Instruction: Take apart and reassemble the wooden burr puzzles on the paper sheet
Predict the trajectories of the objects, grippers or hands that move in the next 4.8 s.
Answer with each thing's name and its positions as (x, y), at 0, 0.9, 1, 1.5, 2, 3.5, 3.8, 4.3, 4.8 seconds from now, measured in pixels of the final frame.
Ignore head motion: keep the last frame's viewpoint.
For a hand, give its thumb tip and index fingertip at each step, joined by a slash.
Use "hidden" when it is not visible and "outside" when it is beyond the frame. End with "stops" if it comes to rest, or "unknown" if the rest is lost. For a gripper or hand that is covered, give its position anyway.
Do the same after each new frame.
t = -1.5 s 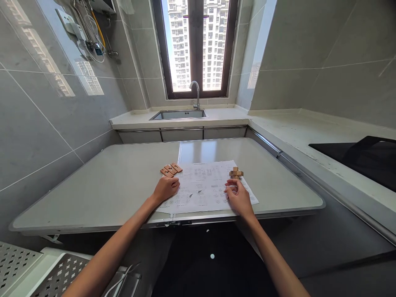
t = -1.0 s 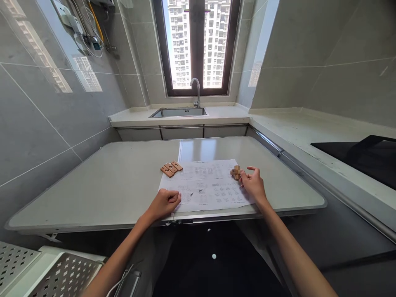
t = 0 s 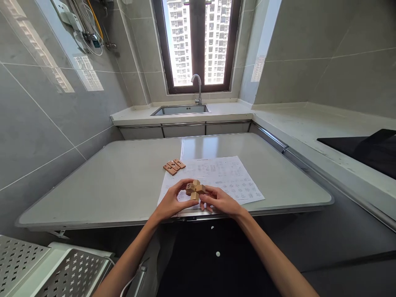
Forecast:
light wooden block burr puzzle: (195, 190) (198, 187) (198, 187) (199, 178) (201, 177) (179, 181) (179, 182) (162, 179) (164, 176)
left hand: (198, 203)/(195, 182) (204, 198)/(198, 184) (204, 198)/(198, 184) (199, 191)/(192, 178) (189, 184)/(179, 173) (182, 188)/(171, 192) (186, 187)/(175, 174) (171, 181)/(163, 175) (172, 178)/(158, 171)
right hand: (199, 197)/(195, 195) (202, 193)/(206, 191) (203, 193)/(205, 190) (208, 183)/(208, 180) (209, 182)/(209, 182) (190, 182)/(190, 181) (190, 187)/(187, 183) (218, 184)/(214, 181) (224, 184)/(220, 182)

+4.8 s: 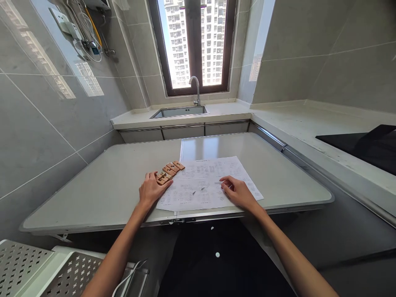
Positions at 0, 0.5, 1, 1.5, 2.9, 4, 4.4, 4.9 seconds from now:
left hand: (171, 180)/(158, 173) (158, 185)/(156, 189) (158, 187)/(155, 193) stops
right hand: (223, 185)/(219, 183) (227, 184)/(225, 186) (227, 184)/(227, 188) stops

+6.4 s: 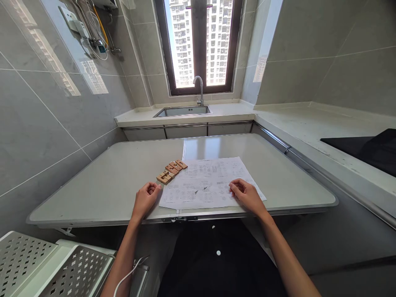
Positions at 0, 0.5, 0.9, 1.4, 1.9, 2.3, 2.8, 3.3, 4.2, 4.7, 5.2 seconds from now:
flat slotted wooden puzzle piece: (171, 170) (171, 170) hidden hidden hidden (198, 183) (197, 182) (196, 184) (194, 183) (195, 182) (194, 177)
flat slotted wooden puzzle piece: (176, 167) (176, 167) (178, 165) (186, 166) (204, 179) (199, 178) stops
flat slotted wooden puzzle piece: (181, 164) (181, 164) (183, 165) (191, 167) (209, 179) (209, 179) (209, 179) (209, 179) (214, 181) (217, 184) (209, 180)
left hand: (161, 185)/(158, 190) (172, 176)/(169, 173) (182, 168)/(180, 161) (192, 170)/(190, 166) (209, 189)/(212, 177) (204, 193)/(201, 170) (201, 193)/(199, 173) (201, 194)/(198, 175) (200, 194)/(196, 173) (201, 193)/(196, 172) (199, 188)/(192, 167)
right hand: (230, 184)/(230, 188) (229, 184)/(230, 188) (230, 183)/(229, 187) (230, 182)/(230, 187) (230, 183)/(230, 187) (229, 183)/(230, 188) (229, 183)/(230, 188) (214, 185)/(213, 181) (211, 187)/(213, 183) (210, 188)/(217, 182) (213, 182)/(207, 178)

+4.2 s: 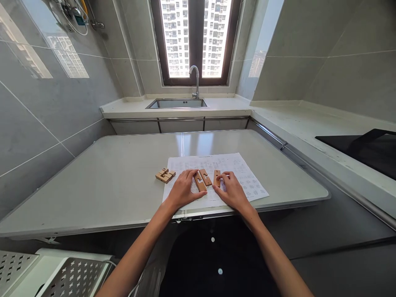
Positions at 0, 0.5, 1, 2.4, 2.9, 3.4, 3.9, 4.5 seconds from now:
flat slotted wooden puzzle piece: (199, 181) (201, 180) (200, 175) (201, 178) (204, 177) (207, 179) stops
left hand: (205, 192)/(201, 171) (207, 192)/(202, 170) (206, 187)/(199, 165) (197, 174)/(197, 175) (201, 177)/(199, 175) (202, 181)/(201, 178) (202, 184)/(203, 180) (205, 187)/(206, 184)
right hand: (215, 185)/(217, 180) (215, 185)/(222, 180) (225, 181)/(215, 176) (212, 188)/(211, 169) (211, 181)/(217, 165) (219, 173)/(219, 168) (218, 174)/(216, 171) (219, 182)/(216, 170)

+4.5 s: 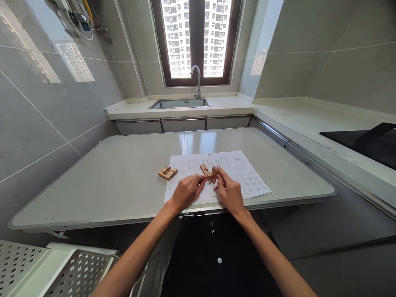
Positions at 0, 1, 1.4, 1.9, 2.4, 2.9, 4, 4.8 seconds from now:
flat slotted wooden puzzle piece: (206, 177) (201, 173) (205, 174) (198, 176) (199, 179) (199, 179) (199, 179) (192, 171)
flat slotted wooden puzzle piece: (214, 175) (211, 170) (203, 173) (204, 173) (205, 173) (205, 172) (204, 172) (195, 168)
left hand: (205, 182)/(206, 180) (200, 173)/(198, 173) (202, 175)/(200, 175) (206, 179)/(202, 180) (206, 180)/(203, 182) (206, 179)/(203, 182) (206, 180)/(202, 181) (191, 170)/(191, 172)
right hand: (219, 178)/(216, 166) (213, 180)/(210, 166) (206, 181)/(204, 165) (208, 181)/(208, 165) (211, 179)/(207, 166) (211, 180)/(203, 166) (211, 178)/(204, 166) (207, 176)/(209, 167)

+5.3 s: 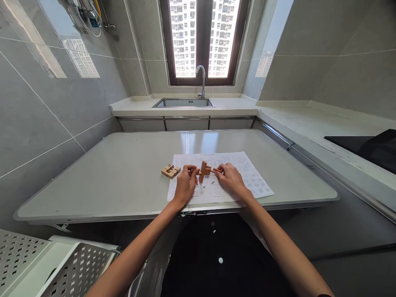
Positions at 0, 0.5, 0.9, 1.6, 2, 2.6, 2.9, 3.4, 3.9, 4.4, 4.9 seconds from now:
flat slotted wooden puzzle piece: (199, 172) (199, 171) (196, 172) (197, 172) (200, 169) (206, 169) (223, 159) (243, 156) stops
flat slotted wooden puzzle piece: (210, 171) (215, 160) (208, 163) (206, 166) (205, 170) (208, 171) (222, 159) (241, 154) stops
flat slotted wooden puzzle piece: (202, 172) (204, 169) (204, 171) (203, 170) (207, 166) (209, 168) (225, 159) (243, 156) stops
left hand: (198, 170)/(197, 170) (200, 171)/(199, 170) (200, 172)/(200, 171) (200, 172)/(199, 171) (200, 172)/(200, 170) (202, 174)/(205, 167) (203, 175)/(203, 165) (204, 177)/(204, 173) (203, 177)/(204, 173) (203, 178)/(206, 177) (182, 172)/(178, 164)
right hand: (217, 171)/(217, 173) (217, 164)/(218, 172) (211, 166)/(214, 174) (209, 168)/(211, 176) (206, 172)/(209, 179) (211, 172)/(212, 179) (226, 161)/(228, 162) (241, 154)/(246, 155) (241, 152)/(245, 154) (225, 177)/(228, 184) (226, 178)/(227, 184)

